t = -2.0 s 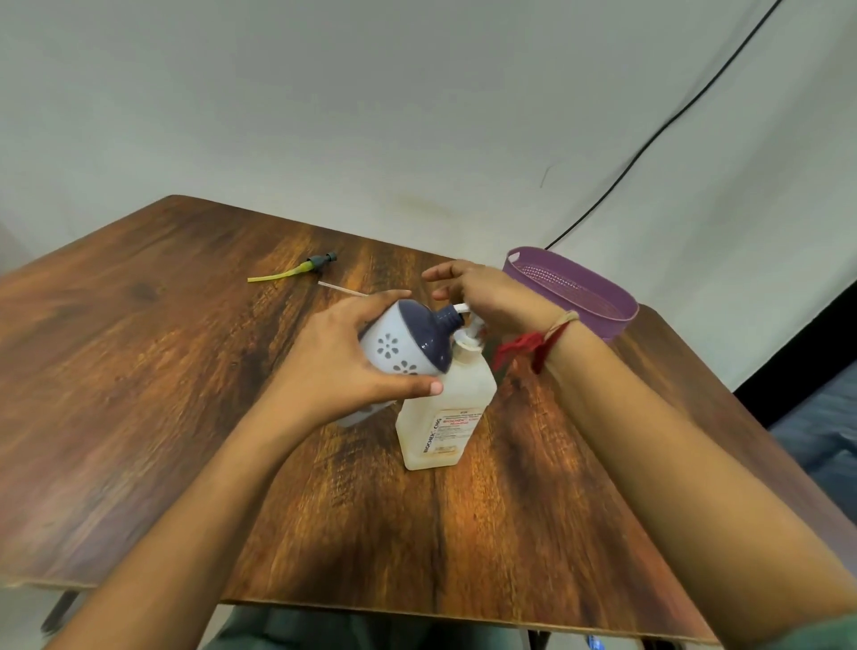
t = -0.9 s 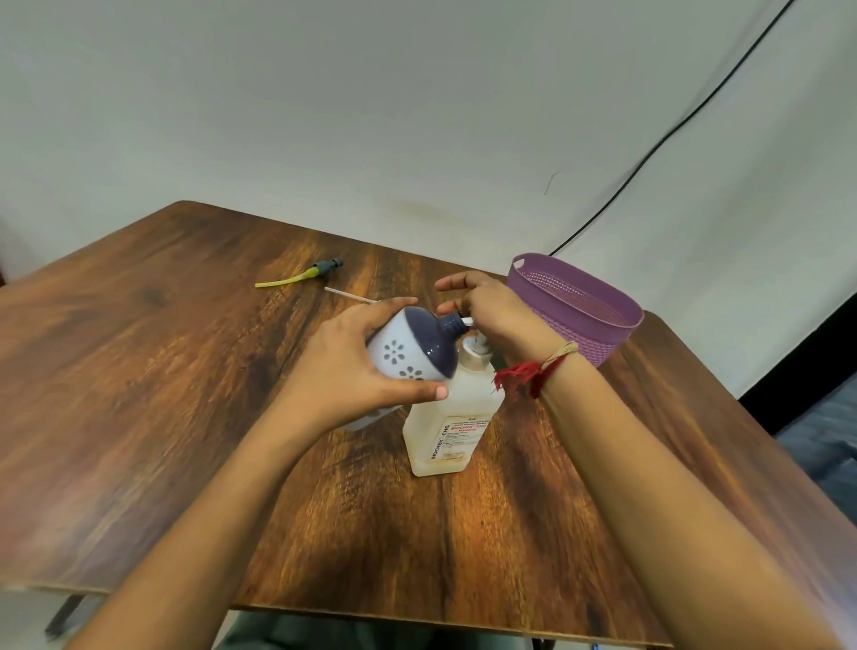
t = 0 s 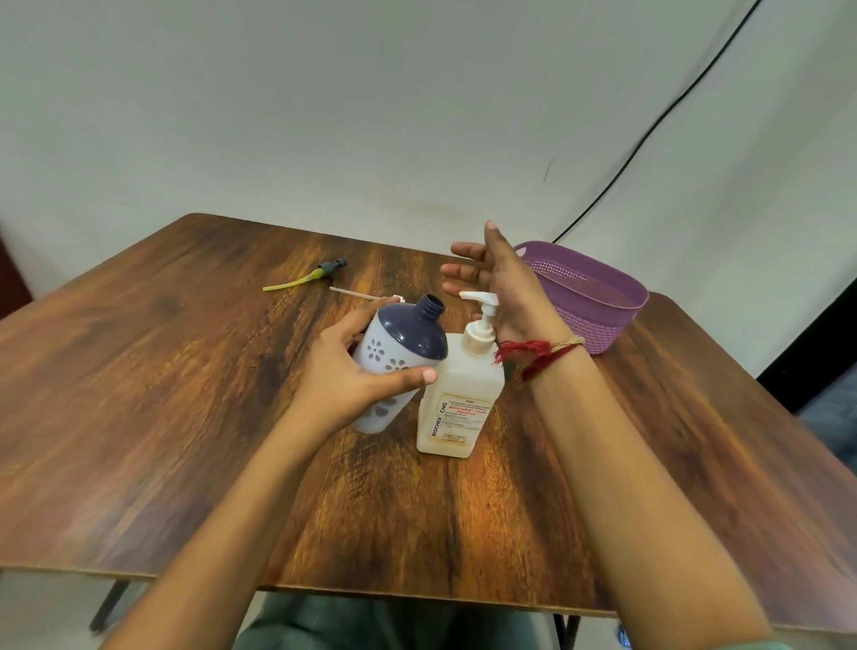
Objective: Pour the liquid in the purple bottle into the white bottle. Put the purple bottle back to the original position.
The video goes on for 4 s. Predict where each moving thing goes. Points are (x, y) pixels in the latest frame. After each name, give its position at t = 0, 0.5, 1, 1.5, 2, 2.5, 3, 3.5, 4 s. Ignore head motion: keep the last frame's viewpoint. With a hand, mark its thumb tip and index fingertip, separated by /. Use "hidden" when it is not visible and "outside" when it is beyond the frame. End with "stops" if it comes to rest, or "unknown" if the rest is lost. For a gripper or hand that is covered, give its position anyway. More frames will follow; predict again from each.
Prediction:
purple bottle with white floral sleeve: (395, 359) (388, 362) (359, 376) (346, 383) (360, 369) (368, 356) stops
white rectangular pump bottle: (459, 395) (459, 395) (456, 388) (452, 383) (435, 351) (444, 329) stops
left hand: (431, 373)/(403, 303) (423, 376)/(399, 306) (393, 393)/(352, 328) (385, 401)/(337, 335) (393, 391)/(349, 324) (405, 374)/(353, 319) (400, 372)/(356, 317) (345, 307)/(332, 291) (401, 317)/(402, 282)
right hand: (486, 223)/(448, 254) (493, 205)/(440, 242) (453, 402)/(479, 327) (435, 414)/(469, 355) (415, 376)/(451, 329) (421, 346)/(463, 308) (428, 347)/(471, 325) (347, 390)/(403, 328) (339, 374)/(379, 335)

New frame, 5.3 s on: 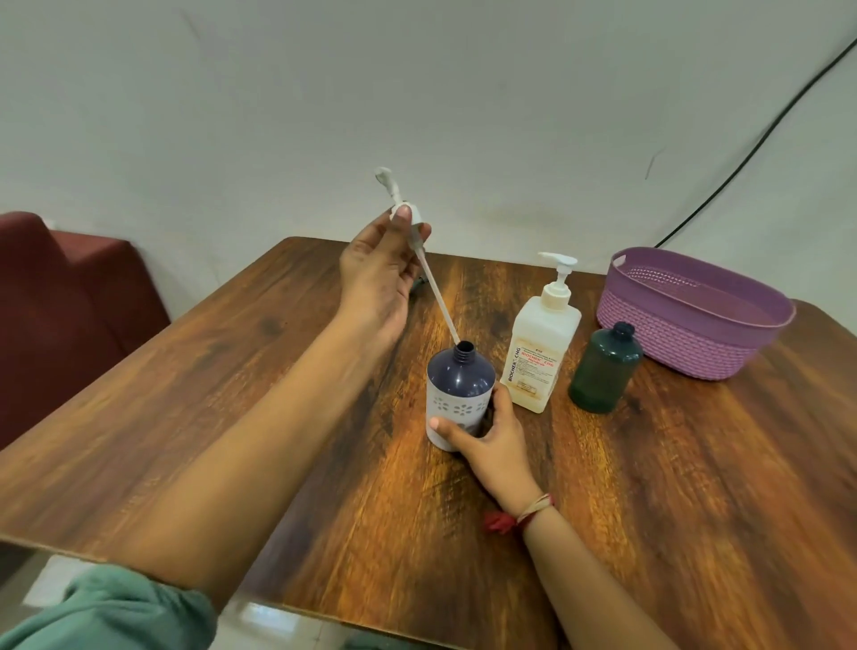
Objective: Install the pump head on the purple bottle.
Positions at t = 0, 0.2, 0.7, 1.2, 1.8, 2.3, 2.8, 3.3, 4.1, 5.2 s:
white pump head with tube: (406, 216) (421, 238) (433, 247) (467, 324) (463, 342) (466, 343) (465, 344) (466, 347) stops
left hand: (410, 212)/(409, 213) (426, 236)/(427, 232) (438, 248)/(437, 236) (469, 334)/(467, 310) (487, 348)/(474, 335) (484, 347)/(472, 339) (477, 348)/(469, 326) (476, 354)/(466, 331) (497, 358)/(459, 344) (484, 356)/(459, 353)
right hand: (432, 423)/(466, 379) (430, 427)/(466, 380) (432, 428)/(468, 382) (432, 428)/(467, 381) (432, 429)/(468, 382) (433, 428)/(469, 381) (432, 427)/(469, 380) (434, 429)/(470, 381) (438, 440)/(468, 384) (438, 440)/(467, 382)

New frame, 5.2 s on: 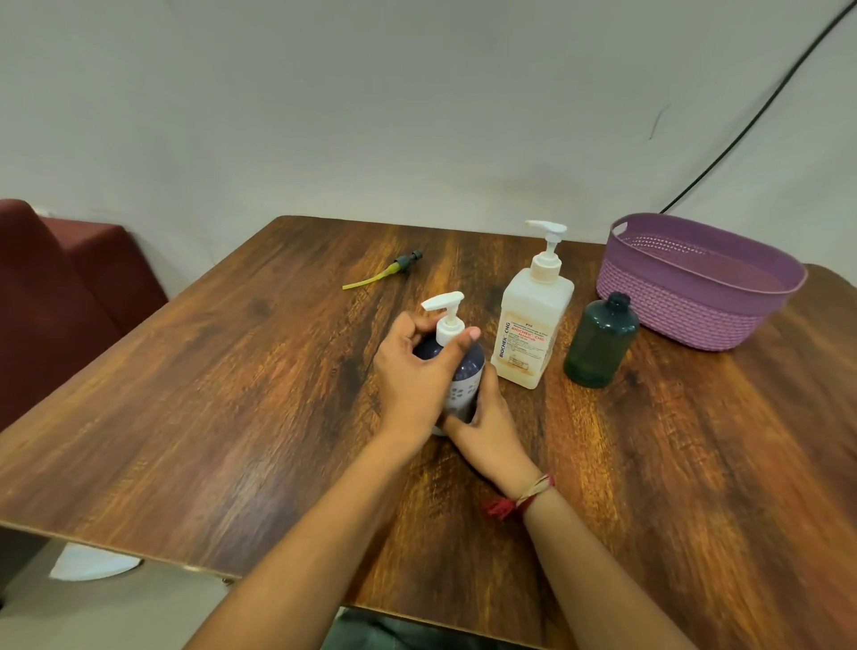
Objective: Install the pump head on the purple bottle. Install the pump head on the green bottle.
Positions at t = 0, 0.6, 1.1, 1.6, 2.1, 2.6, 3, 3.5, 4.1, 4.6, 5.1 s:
purple bottle with white floral sleeve: (458, 382) (461, 381) (459, 380) (455, 378) (448, 354) (445, 336) (451, 332) (450, 323) stops
dark green bottle: (600, 342) (600, 342) (600, 342) (600, 342) (600, 342) (605, 345) (584, 392) (493, 388) (475, 363) (474, 354) (476, 370)
white pump head with tube: (450, 326) (451, 325) (452, 325) (452, 327) (447, 301) (447, 284) (454, 279) stops
green pump head with yellow tube: (400, 263) (400, 263) (400, 263) (400, 263) (400, 263) (400, 263) (400, 263) (400, 263) (404, 262) (382, 247) (373, 210)
left hand: (470, 330)/(445, 328) (482, 328)/(446, 323) (471, 333)/(447, 332) (480, 350)/(445, 314) (481, 364)/(432, 301) (466, 365)/(428, 301) (471, 361)/(436, 306) (432, 319)/(413, 289) (410, 271)/(394, 253) (389, 251)/(380, 244) (373, 184)/(393, 202)
right hand: (426, 415)/(457, 357) (423, 413)/(459, 358) (427, 414)/(459, 358) (422, 415)/(458, 359) (594, 368)/(644, 349) (575, 355)/(617, 320) (548, 403)/(591, 352) (462, 413)/(501, 352) (439, 408)/(484, 345) (439, 406)/(481, 340) (442, 408)/(477, 347)

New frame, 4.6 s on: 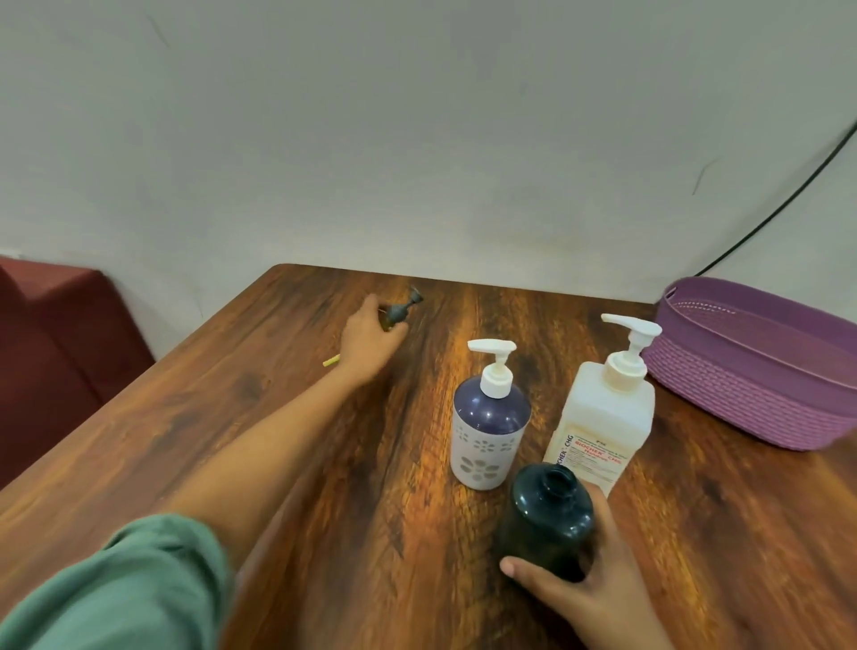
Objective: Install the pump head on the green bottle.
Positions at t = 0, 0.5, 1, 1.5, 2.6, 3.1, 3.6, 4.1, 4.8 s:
dark green bottle: (546, 523) (550, 548) (543, 609) (543, 614) (549, 608) (552, 605) (553, 610) (547, 606) (551, 599)
green pump head with yellow tube: (394, 315) (403, 312) (505, 372) (553, 462) (557, 547) (555, 546) (553, 546) (542, 536) (540, 530)
left hand: (402, 320)/(391, 311) (405, 281)/(430, 302) (465, 317)/(545, 361) (599, 457)/(583, 445) (577, 571)/(569, 490) (562, 555)/(553, 510) (549, 541)/(548, 508) (556, 559)/(535, 507) (592, 546)/(539, 497)
right hand: (491, 586)/(541, 477) (496, 591)/(538, 489) outside/(527, 542) outside/(528, 537) (493, 643)/(531, 544) (494, 639)/(529, 542) (497, 642)/(528, 538) (496, 646)/(523, 533) (495, 634)/(528, 527)

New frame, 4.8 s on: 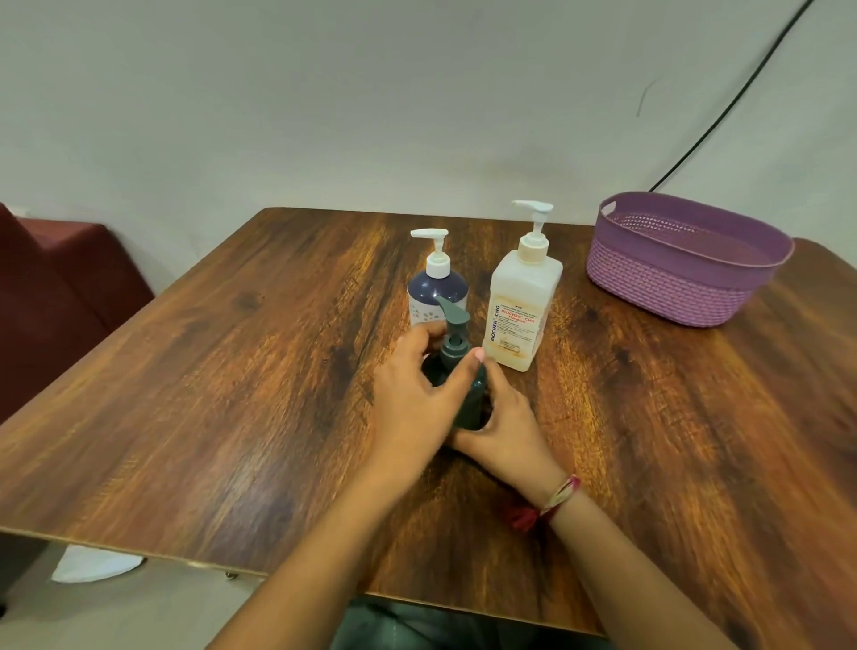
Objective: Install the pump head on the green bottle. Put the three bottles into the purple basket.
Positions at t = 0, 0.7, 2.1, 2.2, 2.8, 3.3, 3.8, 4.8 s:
white rectangular pump bottle: (521, 308) (521, 308) (521, 308) (521, 308) (521, 308) (521, 308) (521, 308) (582, 185)
dark green bottle: (466, 397) (455, 403) (448, 395) stops
purple plastic basket: (687, 259) (687, 259) (695, 252) (694, 253) (733, 300) (706, 372) (677, 400) (645, 384)
left hand: (487, 349)/(455, 327) (499, 363)/(495, 373) (648, 335)/(600, 300) (645, 334)/(599, 300) (704, 345)/(670, 290) (699, 394)/(648, 385) (702, 443)/(644, 434) (646, 427)/(594, 419)
right hand: (430, 425)/(453, 355) (423, 419)/(455, 370) (660, 274)/(685, 218) (671, 272)/(698, 222) (718, 334)/(727, 325) (724, 427)/(747, 425) (591, 283)/(610, 226) (594, 123)/(614, 103)

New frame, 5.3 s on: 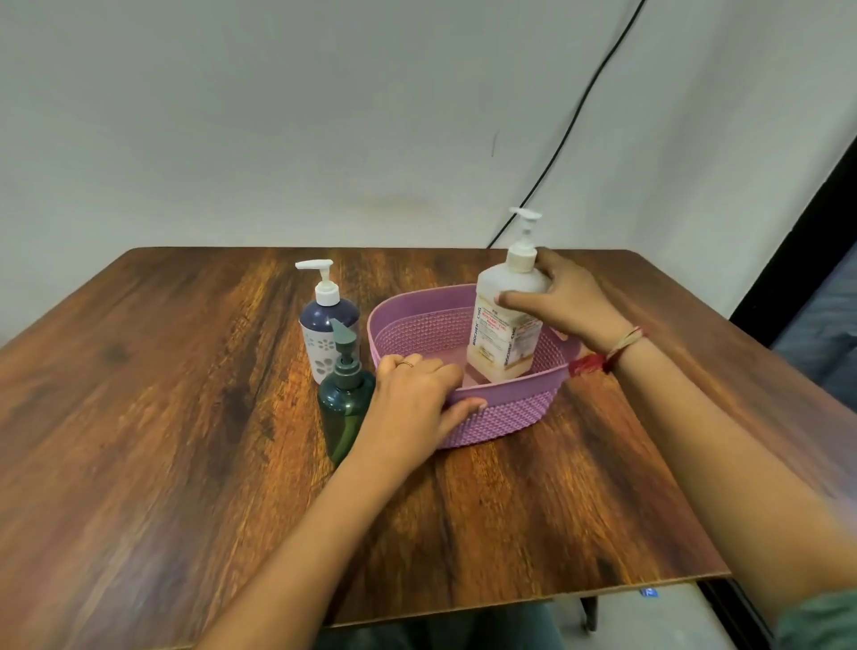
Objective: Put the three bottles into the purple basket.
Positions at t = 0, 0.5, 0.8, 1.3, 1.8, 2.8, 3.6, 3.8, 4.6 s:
purple bottle with white floral sleeve: (327, 336) (327, 336) (327, 336) (327, 336) (327, 336) (334, 342) (425, 249) (457, 308) (470, 353)
dark green bottle: (345, 414) (345, 414) (345, 414) (350, 411) (334, 382) (278, 386) (309, 278) (357, 285) (409, 305)
white pump head with tube: (327, 291) (327, 291) (327, 291) (327, 291) (327, 291) (322, 284) (442, 155) (461, 232) (478, 299)
green pump head with yellow tube: (347, 367) (347, 367) (347, 367) (349, 366) (324, 324) (258, 326) (289, 199) (344, 208) (410, 243)
left hand: (485, 394)/(451, 395) (485, 390)/(453, 391) (481, 413)/(457, 369) (387, 435)/(333, 380) (363, 406)/(332, 363) (319, 398)/(270, 366) (342, 285)/(298, 255) (387, 293)/(346, 260) (446, 316)/(397, 280)
right hand: (498, 294)/(511, 260) (505, 309)/(537, 287) (508, 299)/(546, 265) (368, 416)/(372, 360) (328, 402)/(353, 319) (305, 302)/(315, 302) (416, 160)/(429, 165) (436, 243)/(455, 238) (454, 313)/(476, 296)

